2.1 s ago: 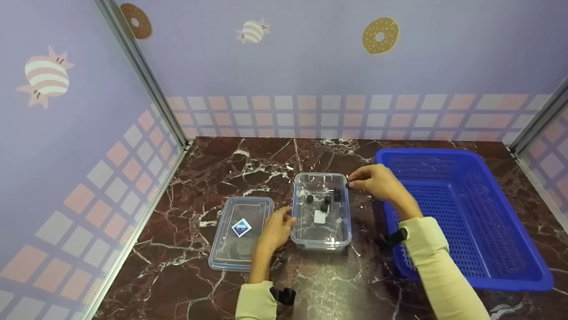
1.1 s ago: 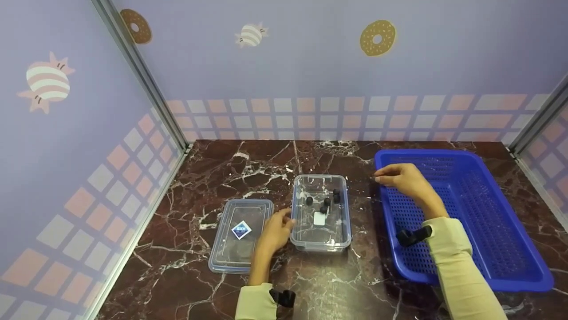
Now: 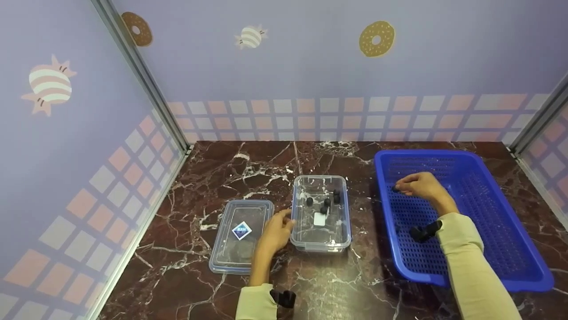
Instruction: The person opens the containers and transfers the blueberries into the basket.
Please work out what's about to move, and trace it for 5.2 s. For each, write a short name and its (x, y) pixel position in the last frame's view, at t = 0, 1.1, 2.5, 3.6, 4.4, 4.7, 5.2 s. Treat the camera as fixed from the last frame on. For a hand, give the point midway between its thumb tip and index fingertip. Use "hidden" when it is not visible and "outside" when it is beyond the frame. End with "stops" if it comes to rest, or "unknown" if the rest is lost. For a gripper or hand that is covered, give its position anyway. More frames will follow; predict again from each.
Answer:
dark blueberry: (396, 188) (396, 208) hidden (392, 209) stops
right hand: (392, 182) (396, 199) (356, 162) (314, 194) (301, 224) (301, 232) (301, 235)

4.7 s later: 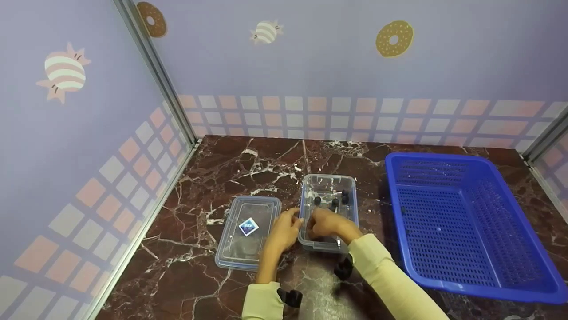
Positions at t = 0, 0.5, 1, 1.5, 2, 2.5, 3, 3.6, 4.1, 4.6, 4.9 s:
dark blueberry: hidden hidden hidden (315, 229) (322, 222) (332, 211) (351, 199) (383, 183) (402, 183) (407, 200) (408, 206)
right hand: (308, 231) (309, 234) (310, 233) (310, 227) (319, 217) (330, 203) (349, 192) (378, 177) (400, 178) (404, 195) (407, 199)

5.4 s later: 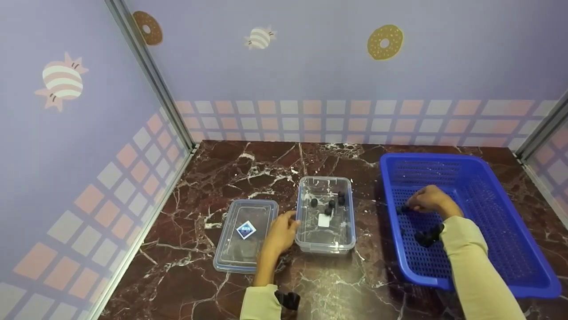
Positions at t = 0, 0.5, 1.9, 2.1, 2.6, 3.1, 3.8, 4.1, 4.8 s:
dark blueberry: (328, 212) (328, 212) (328, 212) (328, 212) hidden hidden (320, 212) (319, 207) (330, 198)
right hand: (405, 200) (401, 187) (333, 193) (330, 199) (328, 207) (325, 207) (318, 210) (318, 205) (328, 194)

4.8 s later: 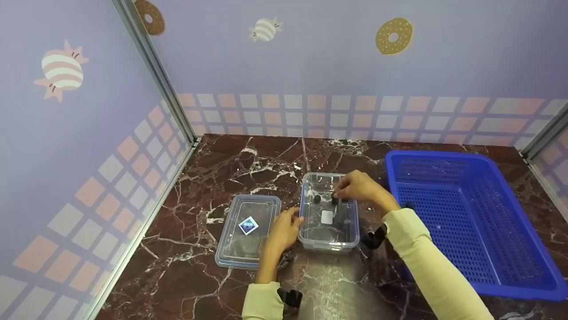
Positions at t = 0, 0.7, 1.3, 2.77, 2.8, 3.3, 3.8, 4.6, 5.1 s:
dark blueberry: (335, 195) (358, 183) (384, 176) (413, 201) (414, 201) (416, 203) (409, 206) stops
right hand: (332, 191) (355, 180) (381, 171) (411, 194) (411, 194) (412, 194) (411, 186) (388, 166) (360, 168)

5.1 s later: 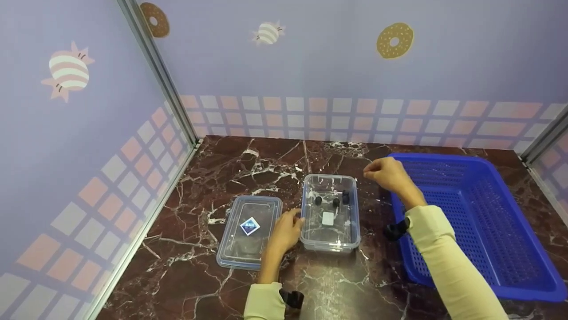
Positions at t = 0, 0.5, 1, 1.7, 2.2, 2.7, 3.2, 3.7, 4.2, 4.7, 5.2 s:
dark blueberry: (319, 201) (319, 201) (319, 201) (319, 201) (318, 200) (317, 199) (316, 199) (321, 190) (328, 182) (349, 173) (376, 166)
right hand: (361, 170) (343, 175) (328, 182) (324, 191) (318, 194) (317, 196) (316, 196) (317, 185) (325, 179) (345, 170) (376, 162)

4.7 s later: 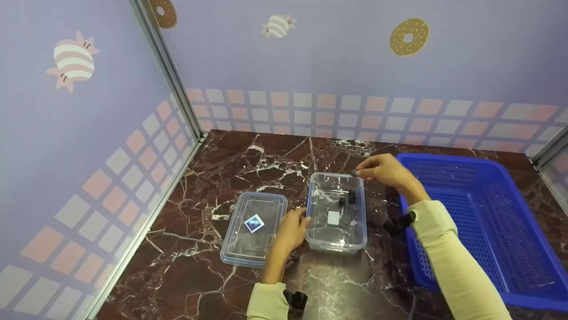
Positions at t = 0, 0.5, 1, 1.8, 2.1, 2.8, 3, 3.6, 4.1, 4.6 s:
dark blueberry: (358, 172) (386, 166) (416, 176) (421, 196) (420, 201) stops
right hand: (353, 169) (386, 162) (415, 172) (418, 193) (417, 196) (418, 193) (418, 184) (381, 166) (348, 181) (339, 191)

